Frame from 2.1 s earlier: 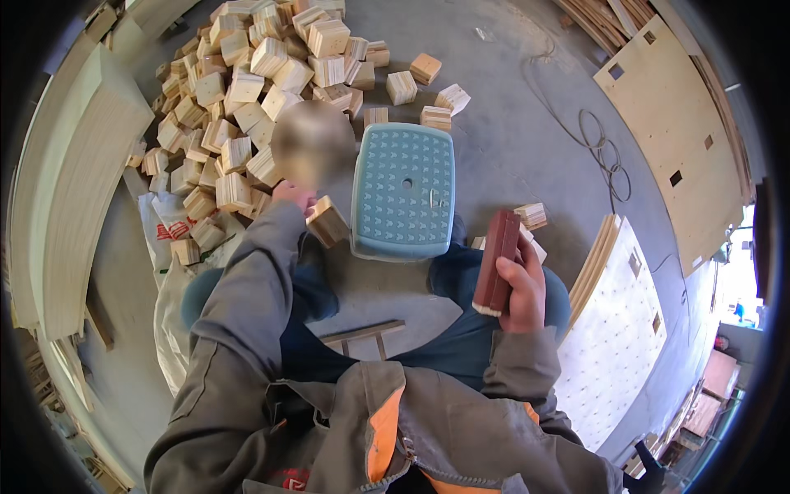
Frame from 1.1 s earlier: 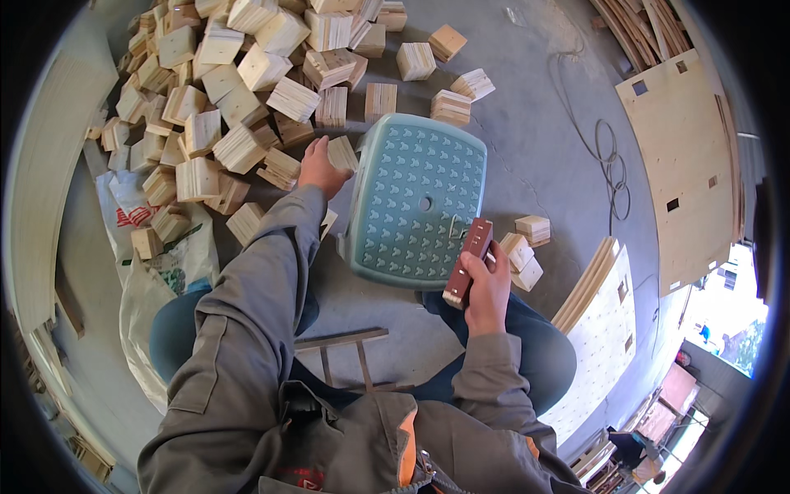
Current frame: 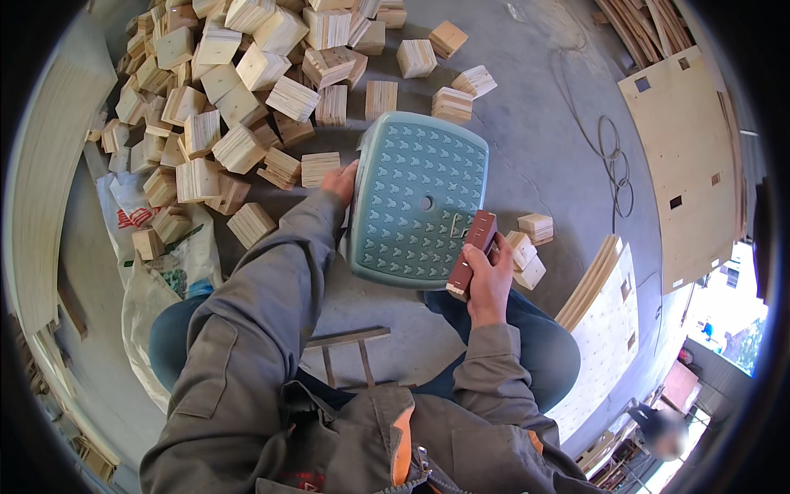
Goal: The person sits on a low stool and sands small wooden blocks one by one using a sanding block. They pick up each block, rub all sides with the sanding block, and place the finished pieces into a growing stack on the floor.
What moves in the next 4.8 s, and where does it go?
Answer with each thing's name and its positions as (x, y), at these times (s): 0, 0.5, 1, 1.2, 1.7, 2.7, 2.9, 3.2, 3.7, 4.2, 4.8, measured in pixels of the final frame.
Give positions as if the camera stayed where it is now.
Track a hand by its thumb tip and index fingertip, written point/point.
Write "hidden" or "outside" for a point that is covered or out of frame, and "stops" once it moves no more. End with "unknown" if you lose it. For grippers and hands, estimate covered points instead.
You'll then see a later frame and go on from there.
dark red sanding block: (472, 253) (431, 212) (438, 205) (440, 210) (449, 218) (555, 251) (530, 252) (518, 255) (412, 236) (406, 234) (405, 164)
teal plastic stool: (420, 200) (364, 181) (373, 181) (375, 182) (375, 176) stops
layered wooden block: (316, 223) (316, 223) (316, 223) (304, 209) (303, 214) (352, 394) (421, 327) (399, 300) (356, 285) (336, 270) (336, 257)
left hand: (358, 162)/(355, 171) (288, 162)/(309, 171) (307, 184)/(295, 178) (314, 212)/(300, 192) (306, 230)/(298, 190) (299, 211)/(249, 123) (336, 212)/(310, 128) (349, 224)/(326, 154) (372, 231)/(344, 165) (385, 240)/(353, 173) (394, 241)/(357, 177)
right hand: (469, 245)/(490, 230) (421, 209)/(448, 187) (431, 203)/(455, 182) (432, 206)/(457, 184) (442, 211)/(465, 189) (559, 264)/(582, 209) (526, 264)/(560, 207) (507, 264)/(549, 205) (392, 266)/(430, 212) (394, 267)/(413, 210) (389, 196)/(407, 143)

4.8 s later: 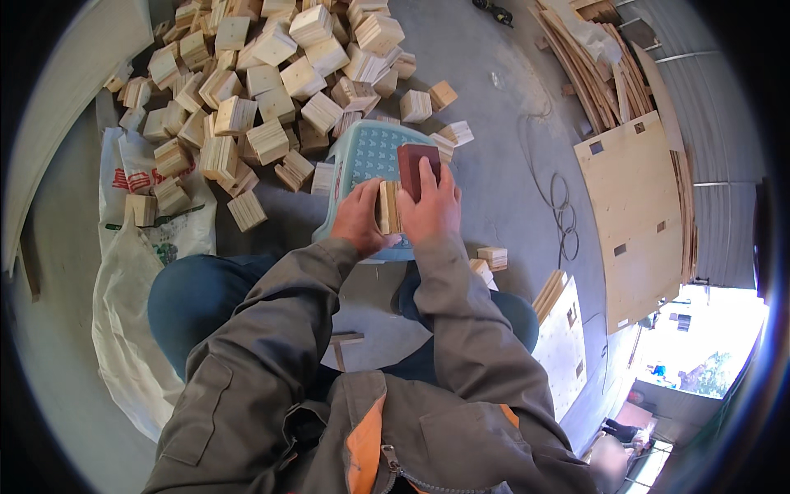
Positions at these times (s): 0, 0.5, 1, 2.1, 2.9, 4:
dark red sanding block: (420, 174) (412, 252) (410, 151) (404, 172) (409, 148) (424, 162)
right hand: (402, 195)/(424, 160) (393, 277)/(416, 238) (397, 172)/(416, 138) (390, 194)/(406, 156) (394, 167)/(415, 134) (409, 183)/(428, 148)

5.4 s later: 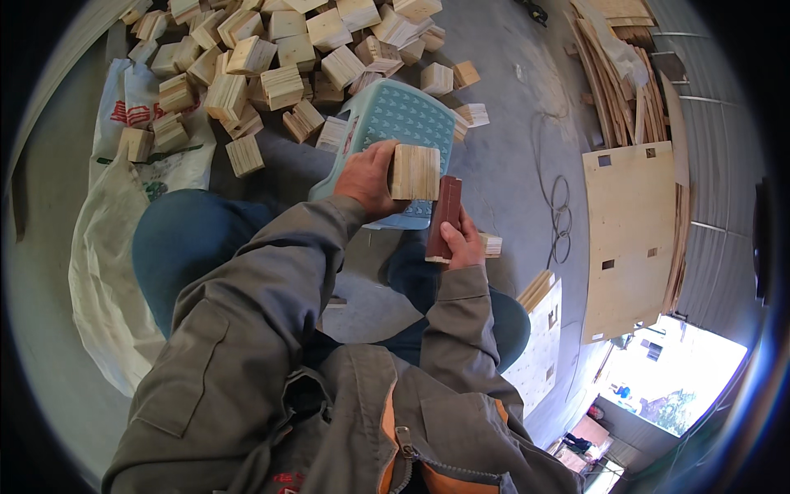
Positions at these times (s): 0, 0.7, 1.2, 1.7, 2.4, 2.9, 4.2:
dark red sanding block: (444, 219) (446, 149) (433, 192) (434, 143) (414, 136) (413, 198) (426, 211)
layered wooden block: (415, 173) (411, 174) (407, 170) (404, 172) (394, 182) (415, 157) (417, 166)
right hand: (444, 226)/(450, 201) (432, 164)/(453, 137) (410, 215)/(438, 178) (415, 166)/(441, 130) (396, 160)/(419, 120) (392, 224)/(417, 182) (404, 236)/(431, 197)

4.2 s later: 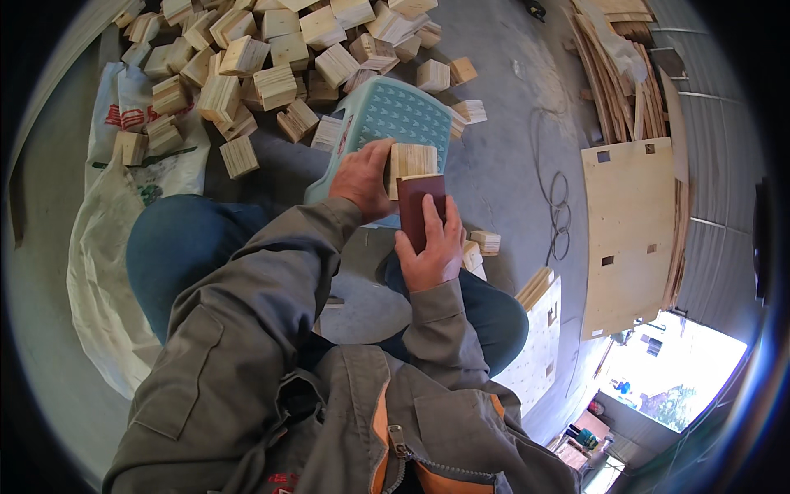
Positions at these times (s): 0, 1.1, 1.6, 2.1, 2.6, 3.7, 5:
dark red sanding block: (422, 211) (516, 183) (510, 183) (504, 186) (503, 187) (503, 193) (447, 203)
layered wooden block: (413, 165) (396, 167) (391, 167) (392, 168) (393, 168) (406, 152) (391, 166)
left hand: (403, 197)/(393, 140) (379, 203)/(381, 129) (389, 155)/(392, 133) (388, 155)/(387, 140) (393, 157)/(391, 138) (384, 183)/(413, 151) (382, 197)/(376, 127)
right hand: (401, 237)/(428, 197) (501, 196)/(527, 171) (498, 199)/(526, 170) (493, 203)/(520, 173) (493, 207)/(516, 174) (494, 211)/(514, 180) (425, 230)/(460, 190)

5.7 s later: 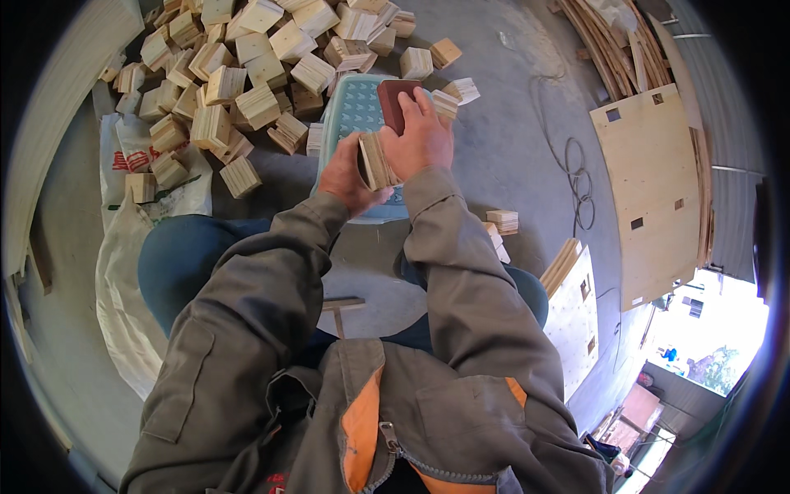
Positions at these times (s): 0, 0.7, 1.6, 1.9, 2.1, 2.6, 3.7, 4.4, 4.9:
dark red sanding block: (401, 111) (409, 174) (407, 194) (381, 108) (386, 132) (395, 191) (393, 158) (415, 200) (417, 105)
layered wooden block: (378, 161) (384, 161) (394, 155) (379, 168) (372, 164) (393, 149) (372, 165) (395, 156) (392, 159)
right hand: (389, 133)/(403, 96) (395, 198)/(410, 156) (392, 220)/(404, 176) (372, 133)/(384, 94) (373, 162)/(384, 119) (383, 220)/(390, 176) (384, 185)/(394, 142) (396, 226)/(414, 185) (401, 129)/(420, 94)

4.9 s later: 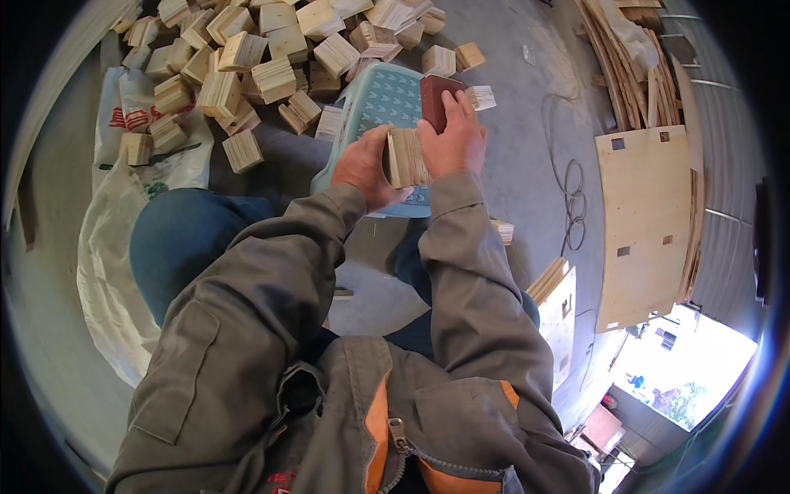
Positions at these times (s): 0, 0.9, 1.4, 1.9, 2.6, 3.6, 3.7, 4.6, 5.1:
dark red sanding block: (443, 106) (441, 130) (439, 185) (443, 124) (430, 198) (413, 207) (414, 202) (448, 193) (442, 122)
right hand: (423, 128)/(448, 96) (422, 152)/(447, 116) (418, 209)/(444, 169) (425, 148)/(448, 112) (407, 226)/(431, 186) (391, 235)/(412, 194) (392, 229)/(413, 189) (427, 214)/(456, 177) (438, 127)/(449, 106)

